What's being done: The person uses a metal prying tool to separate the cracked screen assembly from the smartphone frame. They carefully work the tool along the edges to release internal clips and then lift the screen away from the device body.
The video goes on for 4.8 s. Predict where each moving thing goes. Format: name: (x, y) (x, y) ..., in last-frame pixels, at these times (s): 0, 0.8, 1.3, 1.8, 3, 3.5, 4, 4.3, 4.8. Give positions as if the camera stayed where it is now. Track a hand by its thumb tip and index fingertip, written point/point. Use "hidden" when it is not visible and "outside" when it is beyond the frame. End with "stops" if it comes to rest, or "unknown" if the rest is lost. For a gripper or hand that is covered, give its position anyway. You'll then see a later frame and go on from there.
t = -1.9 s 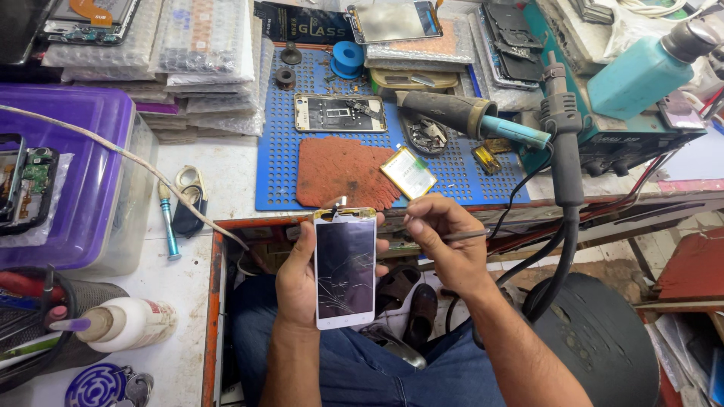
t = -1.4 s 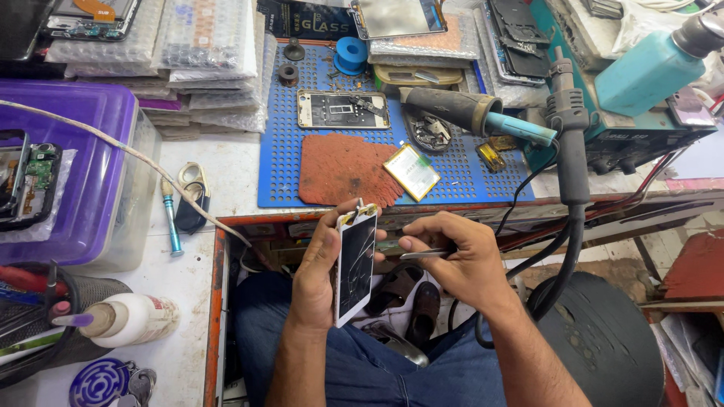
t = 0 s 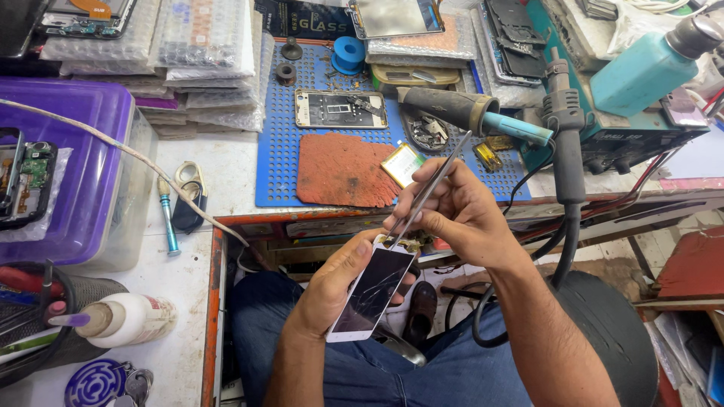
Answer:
white smartphone with cracked screen: (372, 289) (373, 295) (375, 295) (375, 294) (370, 293) (367, 295) (369, 300) (369, 303) (374, 200)
metal tweezers: (430, 189) (419, 191) (419, 193) (419, 194) (452, 232) (432, 234) (468, 181) (433, 221) (408, 188)
left hand: (364, 239)/(398, 231) (373, 249)/(403, 240) (375, 251)/(404, 242) (378, 254)/(406, 241) (376, 245)/(404, 236) (376, 250)/(401, 245) (381, 257)/(402, 247) (391, 269)/(392, 232) (309, 162)/(285, 109)
right hand: (416, 215)/(416, 178) (413, 217)/(409, 182) (413, 219)/(407, 185) (413, 219)/(404, 185) (421, 244)/(425, 227) (414, 247)/(417, 239) (459, 219)/(457, 185) (434, 277)/(402, 236) (404, 212)/(410, 198)

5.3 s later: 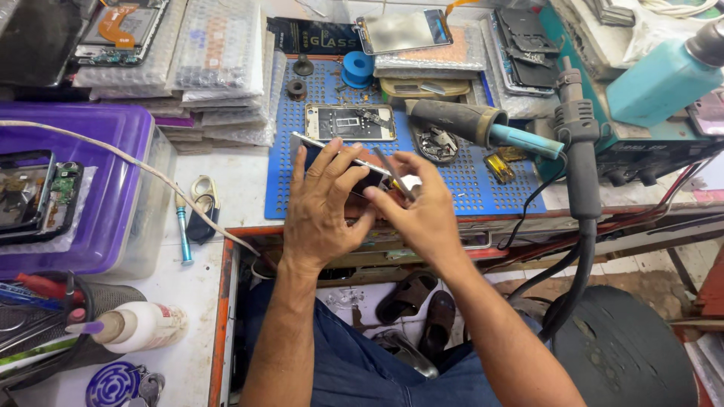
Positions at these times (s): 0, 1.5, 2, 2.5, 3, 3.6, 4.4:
metal tweezers: (395, 175) (450, 203) (452, 198) (444, 220) (447, 201) (445, 200) (436, 232)
right hand: (376, 195)/(399, 161) (420, 199)/(443, 193) (423, 199)/(446, 191) (415, 209)/(436, 210) (419, 202)/(439, 195) (420, 200)/(439, 192) (411, 214)/(421, 209)

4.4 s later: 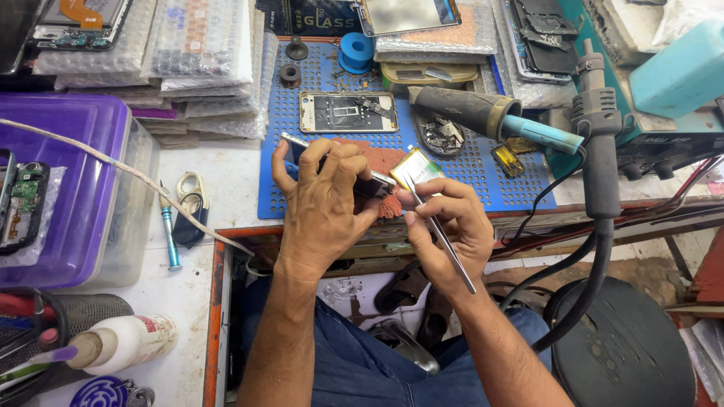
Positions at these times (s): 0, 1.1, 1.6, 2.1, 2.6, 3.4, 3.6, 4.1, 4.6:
metal tweezers: (440, 235) (441, 225) (417, 243) (419, 233) (435, 200) (441, 227) (438, 230) (445, 184) (444, 174)
right hand: (412, 216)/(424, 211) (399, 202)/(413, 193) (386, 207)/(393, 198) (382, 202)/(393, 192) (388, 189)/(396, 177) (401, 205)/(418, 197) (397, 204)/(414, 197) (398, 186)/(403, 176) (396, 178)/(398, 174)

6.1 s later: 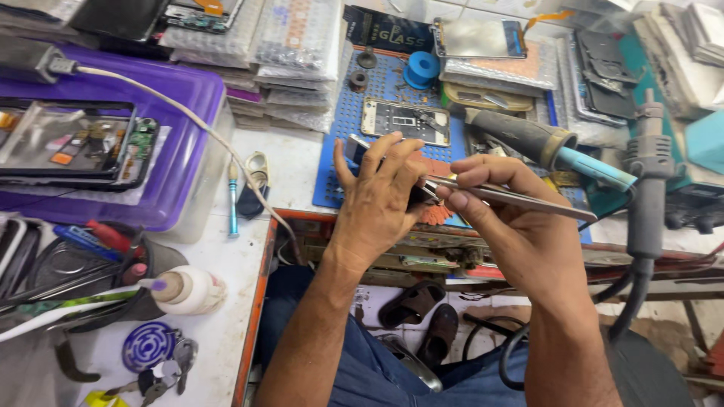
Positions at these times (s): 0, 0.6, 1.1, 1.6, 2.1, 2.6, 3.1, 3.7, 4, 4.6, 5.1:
white smartphone with cracked screen: (394, 172) (399, 171) (399, 177) (390, 177) (390, 182) (389, 182) (394, 175) (396, 175) (392, 181) (378, 191) (399, 185)
metal tweezers: (509, 198) (499, 184) (457, 185) (427, 164) (388, 140) (391, 142) (482, 111) (285, 148) (273, 157) (289, 170) (289, 170)
left hand: (432, 209)/(422, 175) (433, 208)/(420, 178) (447, 214)/(396, 155) (440, 197)/(359, 130) (443, 202)/(360, 129) (442, 199)/(349, 124) (443, 206)/(360, 127) (444, 205)/(396, 152) (436, 210)/(386, 153) (434, 226)/(360, 164) (444, 213)/(377, 149)
right hand: (461, 199)/(463, 181) (458, 191)/(467, 181) (427, 193)/(434, 180) (405, 175)/(403, 162) (375, 156)/(374, 149) (370, 158)/(374, 146) (412, 128)/(430, 109) (295, 178)/(305, 177) (272, 178)/(283, 163) outside outside/(224, 405)

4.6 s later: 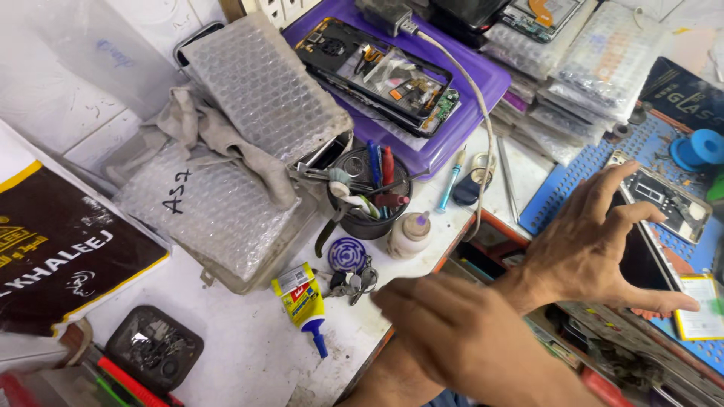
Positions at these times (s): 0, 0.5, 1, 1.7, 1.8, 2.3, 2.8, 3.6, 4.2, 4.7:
white smartphone with cracked screen: (645, 246) (670, 253) (681, 255) (691, 258) (685, 260) (708, 263) (678, 251) (669, 259) (670, 256) (677, 256)
left hand: (697, 318)/(645, 211) (710, 312)/(673, 206) outside/(690, 215) outside/(701, 245) outside/(700, 245) (707, 312)/(677, 234) (716, 313)/(683, 221) (710, 313)/(680, 249) (698, 263)/(676, 250) (686, 261)/(669, 252)
right hand: (403, 332)/(387, 300) (436, 372)/(415, 332) (449, 373)/(434, 341) (630, 340)/(644, 317) (643, 339)/(654, 318) outside outside (720, 325)/(723, 294) (702, 315)/(722, 296) (705, 314)/outside

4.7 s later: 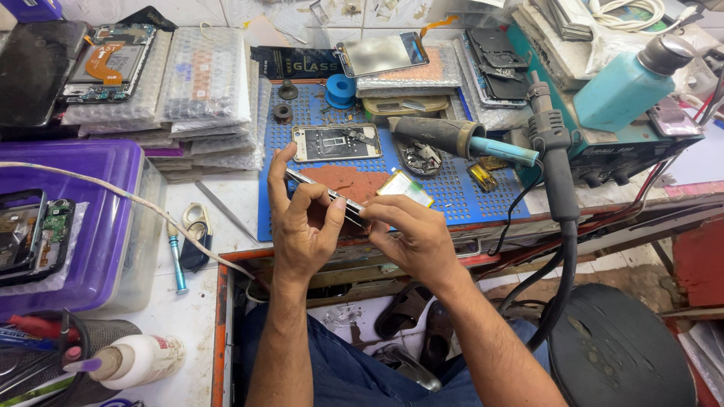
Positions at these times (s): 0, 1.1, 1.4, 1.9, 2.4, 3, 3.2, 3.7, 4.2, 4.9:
metal tweezers: (226, 210) (226, 210) (226, 210) (226, 210) (226, 210) (189, 175) (273, 206) (427, 263) (394, 251) (387, 231)
left hand: (339, 198)/(328, 200) (350, 228)/(360, 199) (373, 215)/(357, 208) (366, 209)/(353, 219) (367, 213)/(350, 214) (372, 216)/(358, 220) (369, 218)/(356, 219) (373, 217)/(362, 222) stops
right hand: (371, 224)/(366, 210) (378, 210)/(385, 193) (377, 214)/(385, 193) (377, 223)/(384, 197) (272, 278)/(258, 255) (202, 215)/(211, 206) (324, 306)/(297, 268) (447, 292)/(422, 257) (400, 262)/(391, 238) (402, 256)/(395, 223)

